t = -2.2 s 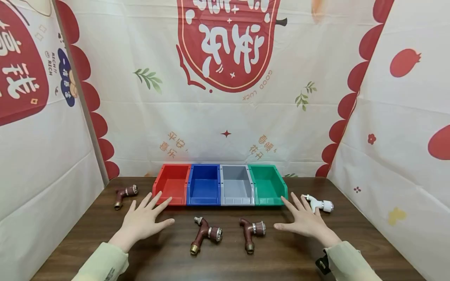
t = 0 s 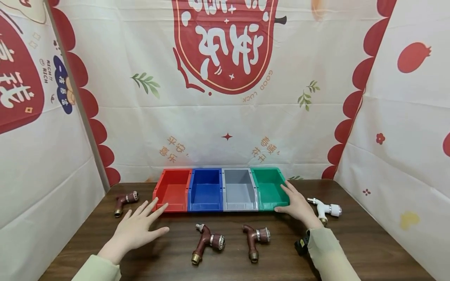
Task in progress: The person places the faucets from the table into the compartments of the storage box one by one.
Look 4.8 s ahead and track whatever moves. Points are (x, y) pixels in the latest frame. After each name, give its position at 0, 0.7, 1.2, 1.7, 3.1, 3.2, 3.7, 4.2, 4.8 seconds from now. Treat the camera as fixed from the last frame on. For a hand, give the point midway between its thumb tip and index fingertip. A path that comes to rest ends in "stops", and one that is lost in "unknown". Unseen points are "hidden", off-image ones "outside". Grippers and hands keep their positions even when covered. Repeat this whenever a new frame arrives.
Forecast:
brown faucet with chrome-trimmed knob: (125, 200) (125, 200) (125, 200) (125, 200) (130, 195) (131, 195) (133, 195) stops
left hand: (176, 216) (169, 219) (160, 203) (152, 198) (141, 194) (142, 194) stops

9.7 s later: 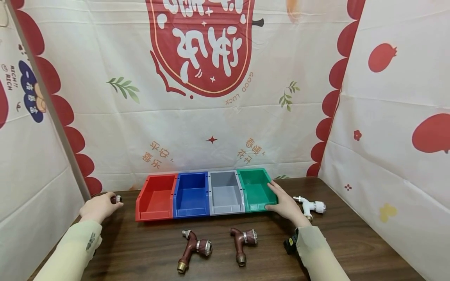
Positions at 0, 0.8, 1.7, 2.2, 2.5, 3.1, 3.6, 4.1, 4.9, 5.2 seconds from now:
brown faucet with chrome-trimmed knob: (115, 199) (117, 196) (119, 193) (121, 192) (122, 191) (124, 189) (126, 189) (128, 189) (134, 187) (136, 186)
left hand: (126, 201) (127, 199) (130, 198) (131, 196) (132, 196) (134, 194) (136, 193) (138, 192) (144, 191) (147, 189)

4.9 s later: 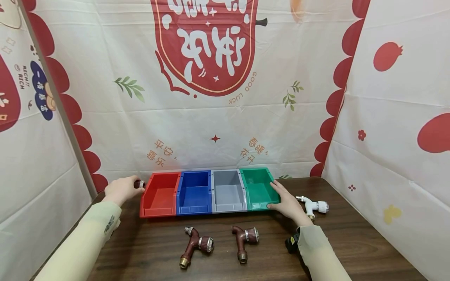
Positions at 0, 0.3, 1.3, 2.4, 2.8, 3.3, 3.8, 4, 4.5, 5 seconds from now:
brown faucet with chrome-trimmed knob: (139, 184) (141, 183) (149, 177) (151, 177) (151, 177) (154, 178) (157, 178) (157, 179) (160, 179) (162, 179)
left hand: (149, 188) (151, 186) (159, 178) (161, 178) (162, 178) (165, 178) (168, 179) (168, 179) (171, 179) (172, 179)

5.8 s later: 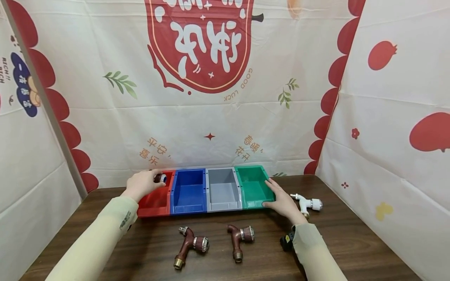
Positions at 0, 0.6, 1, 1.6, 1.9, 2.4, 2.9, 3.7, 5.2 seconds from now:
brown faucet with chrome-trimmed knob: (160, 178) (161, 180) (160, 180) (160, 181) (160, 181) (161, 181) (161, 182) (162, 183) (162, 187)

